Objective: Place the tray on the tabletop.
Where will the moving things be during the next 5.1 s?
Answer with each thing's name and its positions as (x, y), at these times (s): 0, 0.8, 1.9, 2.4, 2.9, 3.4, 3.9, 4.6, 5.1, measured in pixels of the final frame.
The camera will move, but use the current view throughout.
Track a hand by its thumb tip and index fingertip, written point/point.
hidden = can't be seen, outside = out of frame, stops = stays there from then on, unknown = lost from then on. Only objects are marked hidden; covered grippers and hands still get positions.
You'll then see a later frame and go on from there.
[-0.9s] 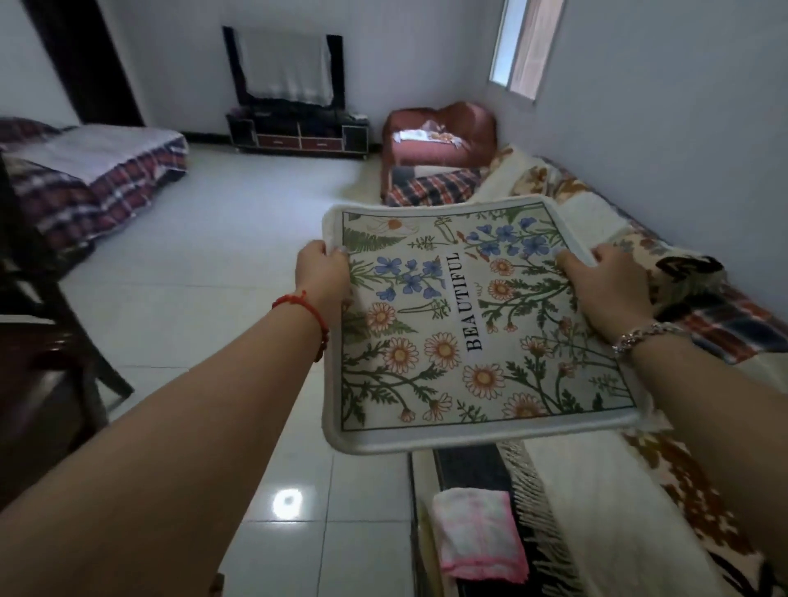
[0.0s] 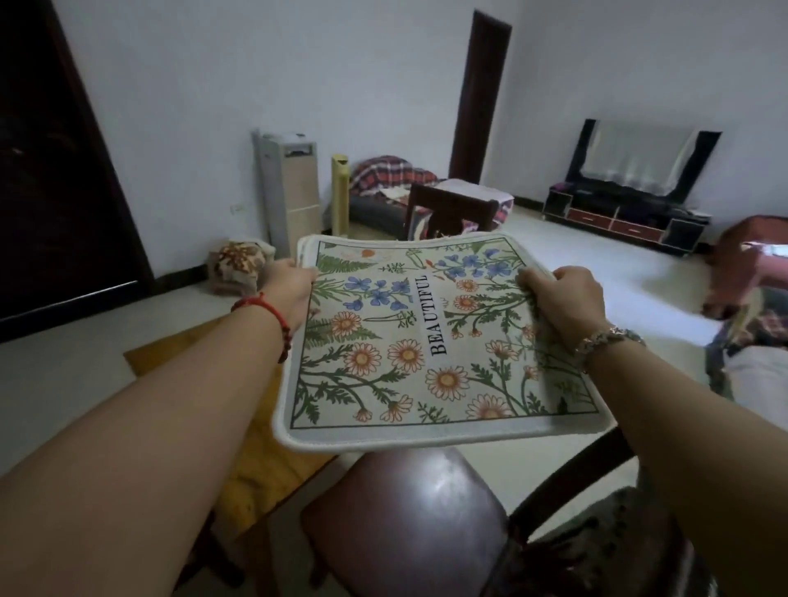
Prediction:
floral mat printed BEAUTIFUL: (431, 335) (273, 345) (242, 388) (237, 393) (233, 396) (249, 368) (315, 334) (335, 336) (337, 340)
left hand: (317, 270)/(315, 268) (216, 301)/(211, 307) (176, 372)/(168, 385) (193, 366)/(186, 370) (191, 367)/(183, 371) (215, 333)/(217, 333) (278, 312)/(281, 310) (297, 315)/(298, 313) (297, 317)/(298, 318)
right hand: (513, 269)/(527, 296) (327, 297)/(327, 316) (277, 345)/(278, 351) (270, 346)/(273, 351) (268, 348)/(273, 347) (288, 330)/(290, 331) (344, 299)/(344, 298) (361, 302)/(360, 302) (358, 309)/(361, 311)

